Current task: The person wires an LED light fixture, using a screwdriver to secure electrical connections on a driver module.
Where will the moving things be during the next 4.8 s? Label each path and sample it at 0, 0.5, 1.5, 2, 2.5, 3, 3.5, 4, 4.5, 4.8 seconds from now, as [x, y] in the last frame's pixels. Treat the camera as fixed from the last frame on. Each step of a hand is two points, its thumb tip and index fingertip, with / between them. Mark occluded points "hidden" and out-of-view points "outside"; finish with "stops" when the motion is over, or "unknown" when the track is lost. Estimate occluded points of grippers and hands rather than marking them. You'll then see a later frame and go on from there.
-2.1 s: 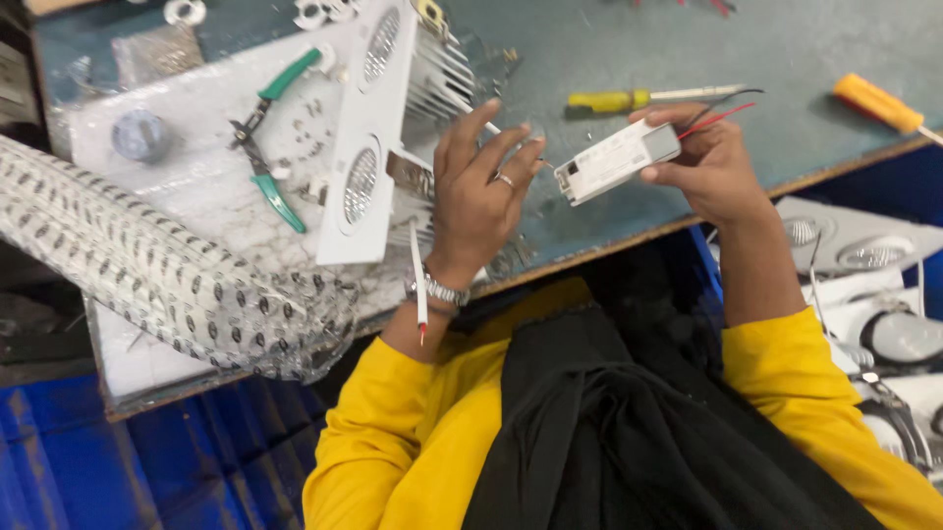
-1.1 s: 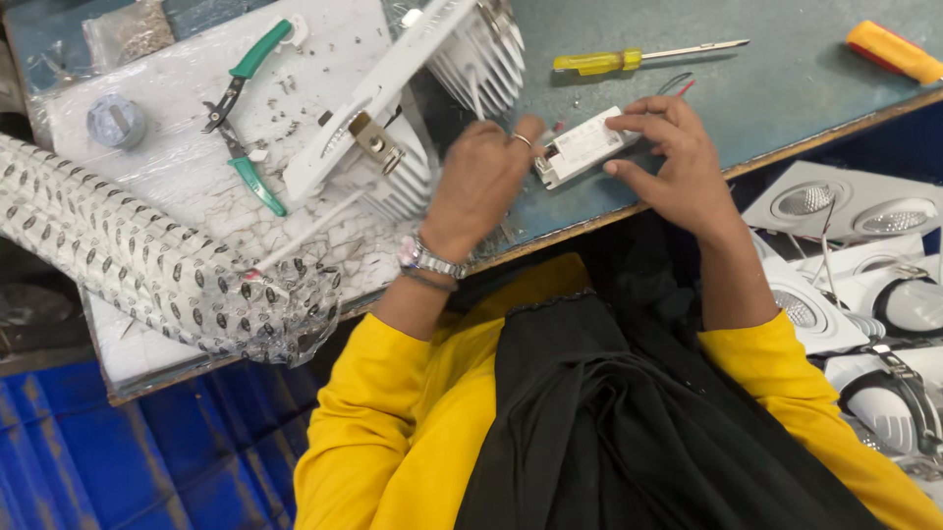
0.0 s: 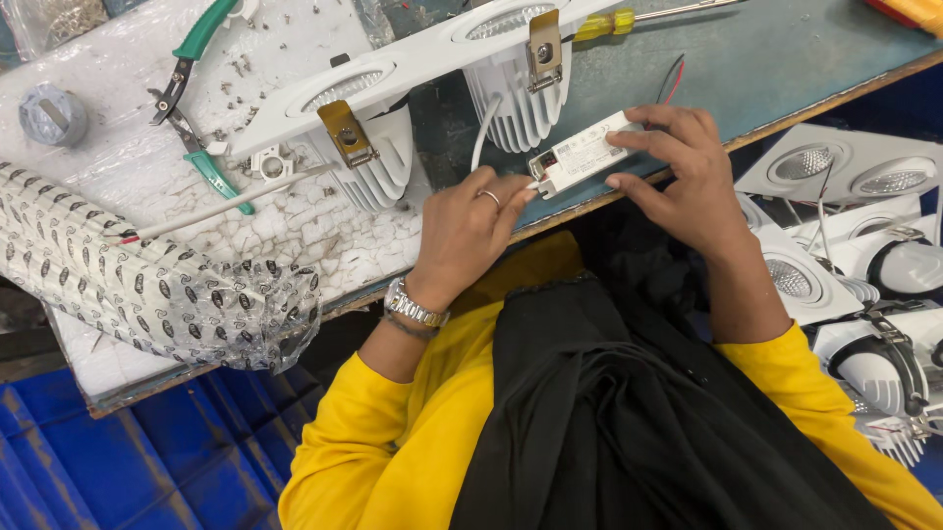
white LED driver module: [585, 153] [566, 163] stops
yellow-handled screwdriver: [637, 19] [637, 19] [811, 9] [801, 69] [707, 149] [653, 156] [640, 162] hidden hidden hidden
left hand: [529, 194]/[524, 183] [518, 188]/[512, 193] [520, 187]/[507, 190] [519, 187]/[504, 192] [518, 192]/[505, 198] [520, 195]/[506, 198] [522, 194]/[508, 202] [524, 185]/[511, 190] stops
right hand: [613, 180]/[616, 139] [620, 157]/[632, 123] [802, 20]/[812, 2] [822, 62]/[813, 40] [722, 144]/[749, 108] [639, 158]/[698, 97] [625, 162]/[676, 94] [518, 297]/[501, 283] [534, 275]/[529, 263] [527, 276]/[522, 260]

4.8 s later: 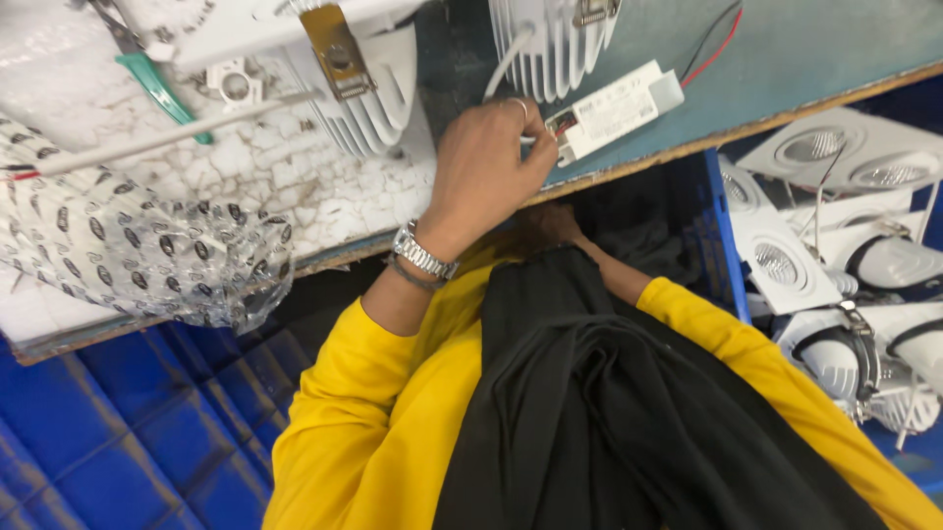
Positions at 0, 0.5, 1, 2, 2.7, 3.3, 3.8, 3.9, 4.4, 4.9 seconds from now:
yellow-handled screwdriver: hidden [745, 219] [880, 76] [767, 87] [742, 101] [739, 102] [741, 103] [737, 105] [723, 98] [695, 106]
left hand: [547, 136]/[531, 141] [561, 144]/[545, 151] [561, 141]/[542, 148] [570, 146]/[549, 155] [568, 149]/[552, 156] stops
right hand: [524, 228]/[519, 210] [818, 217]/[825, 190] [913, 68]/[923, 45] [741, 100]/outside [715, 114]/[920, 11] [718, 124]/[923, 6] [718, 128]/[928, 6] [718, 122]/[921, 8] [690, 111]/[859, 6] [657, 126]/[807, 49]

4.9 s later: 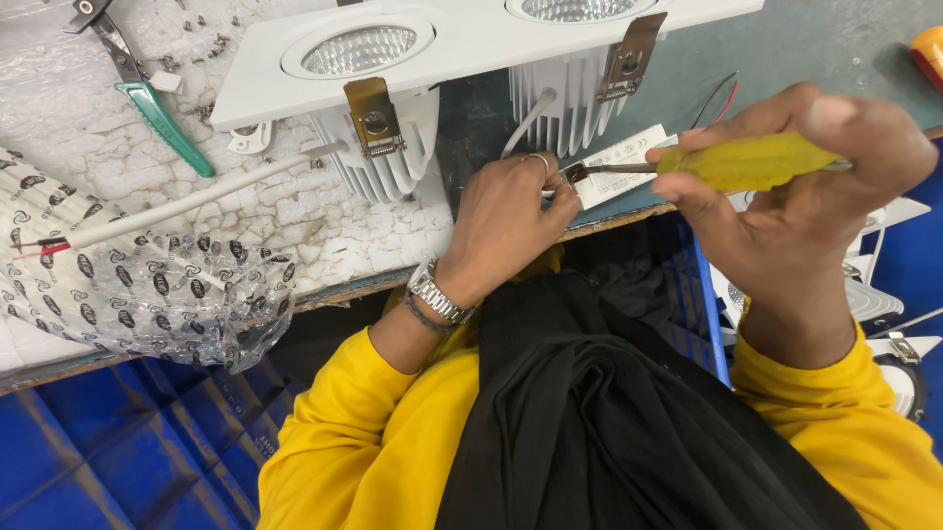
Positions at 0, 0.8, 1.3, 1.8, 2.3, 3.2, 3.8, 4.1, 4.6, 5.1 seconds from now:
yellow-handled screwdriver: [698, 165] [692, 170] [718, 152] [697, 157] [683, 163] [693, 165] [683, 171] [703, 161] [698, 175] [691, 193]
right hand: [657, 177]/[811, 127] [639, 189]/[776, 126] [676, 166]/[832, 107] [654, 173]/[803, 105] [642, 176]/[760, 117] [652, 173]/[806, 114] [644, 182]/[784, 131] [678, 169]/[816, 112] [673, 184]/[831, 118] [652, 199]/[711, 153]

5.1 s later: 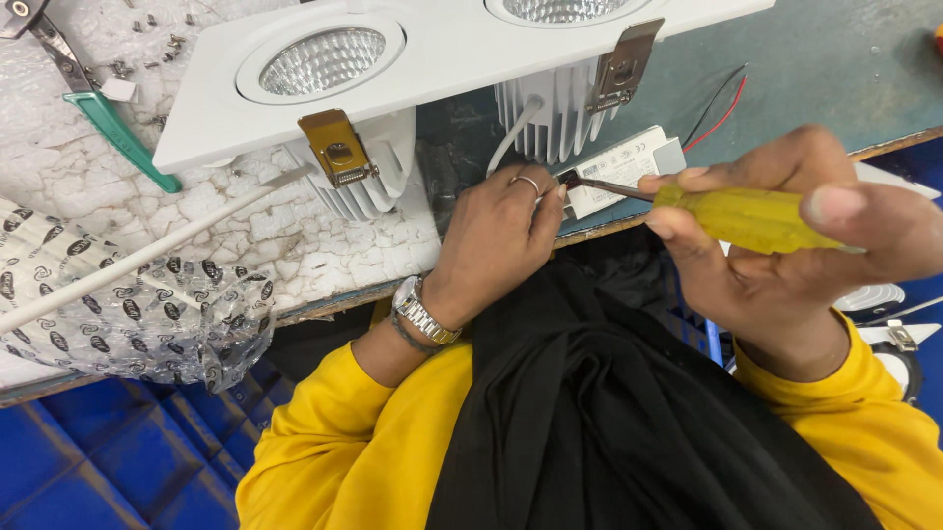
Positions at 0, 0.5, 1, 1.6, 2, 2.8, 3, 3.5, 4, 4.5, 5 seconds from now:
yellow-handled screwdriver: [698, 208] [694, 196] [697, 193] [711, 196] [713, 200] [701, 208] [706, 211] [721, 201] [712, 200] [773, 202] [713, 219]
left hand: [556, 193]/[545, 195] [555, 184]/[541, 195] [555, 203]/[547, 203] [546, 208]/[550, 191] [550, 206]/[546, 192] [553, 204]/[553, 193] [541, 219]/[556, 203] [539, 204]/[525, 198] [535, 214]/[552, 194] [544, 209]/[563, 189] [546, 208]/[564, 187]
right hand: [655, 210]/[723, 166] [654, 199]/[686, 167] [656, 199]/[692, 167] [669, 193]/[731, 149] [667, 194]/[718, 154] [655, 206]/[690, 171] [663, 209]/[695, 188] [682, 203]/[729, 161] [668, 195]/[770, 134] [720, 188]/[917, 161] [677, 205]/[838, 202]

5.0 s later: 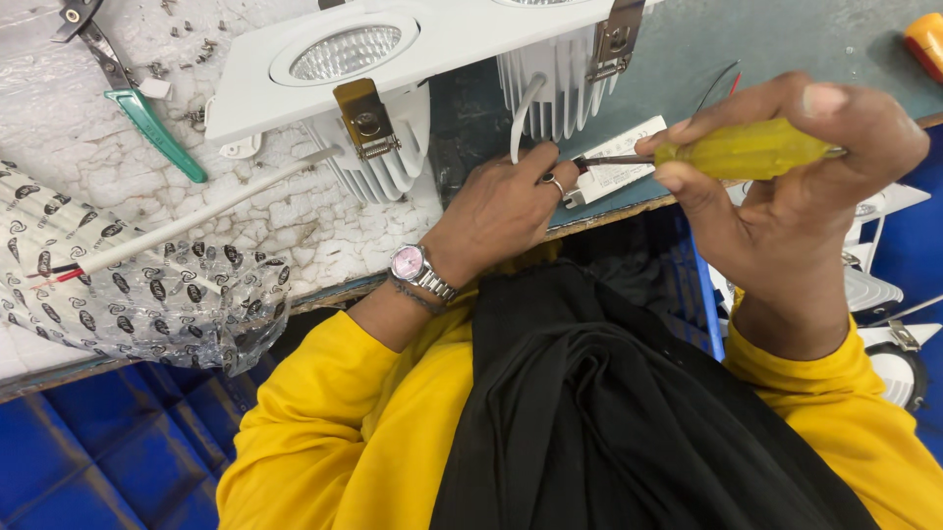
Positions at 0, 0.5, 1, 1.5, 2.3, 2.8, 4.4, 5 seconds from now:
white twin LED light fixture: [454, 26] [454, 26] [454, 26] [454, 26] [454, 26] [454, 26] outside outside
white LED driver module: [622, 159] [622, 159] [622, 159] [622, 159] [622, 159] [636, 148] outside outside
yellow-handled screwdriver: [698, 155] [686, 163] [678, 161] [714, 156] [697, 162] [661, 165] outside [678, 24]
left hand: [549, 193]/[566, 172] [552, 189]/[563, 168] [557, 188]/[563, 172] [554, 187]/[565, 168] [557, 186]/[574, 168] [557, 181]/[565, 164] [438, 182]/[456, 159] [513, 165]/[534, 126]
right hand: [667, 156]/[796, 112] [655, 172]/[764, 130] [648, 162]/[757, 120] [688, 152]/[808, 99] [678, 165]/[786, 123] [618, 185]/[615, 120] outside unknown

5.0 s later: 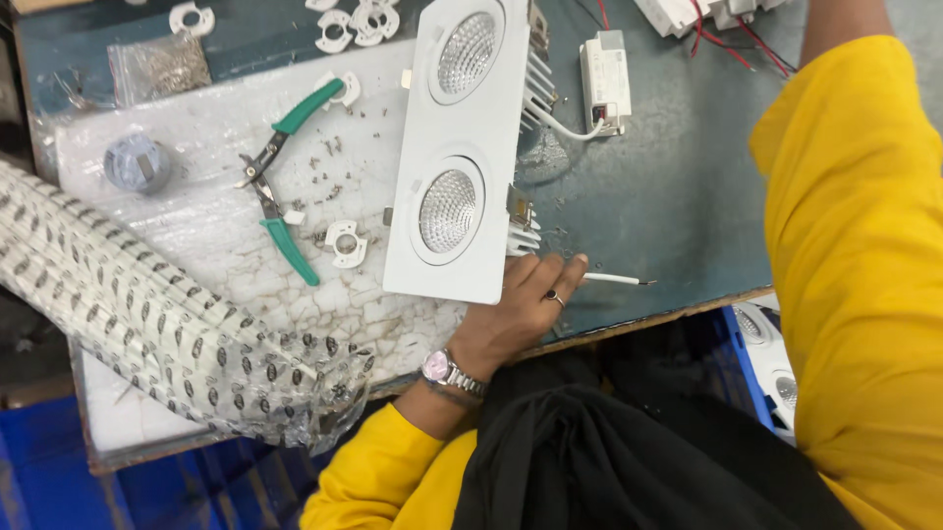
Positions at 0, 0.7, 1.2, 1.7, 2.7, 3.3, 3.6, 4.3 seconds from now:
yellow-handled screwdriver: [690, 170] [721, 220] [642, 274] [708, 271] [827, 307] [798, 286] [765, 278] [747, 254]
white LED driver module: hidden [680, 232] [606, 257] [656, 276] stops
left hand: [565, 281]/[581, 252] [601, 314]/[617, 294] [606, 331]/[632, 313] [592, 318]/[590, 307] [593, 306]/[592, 297] [594, 312]/[594, 291] [594, 313]/[595, 293] [585, 310]/[597, 291]

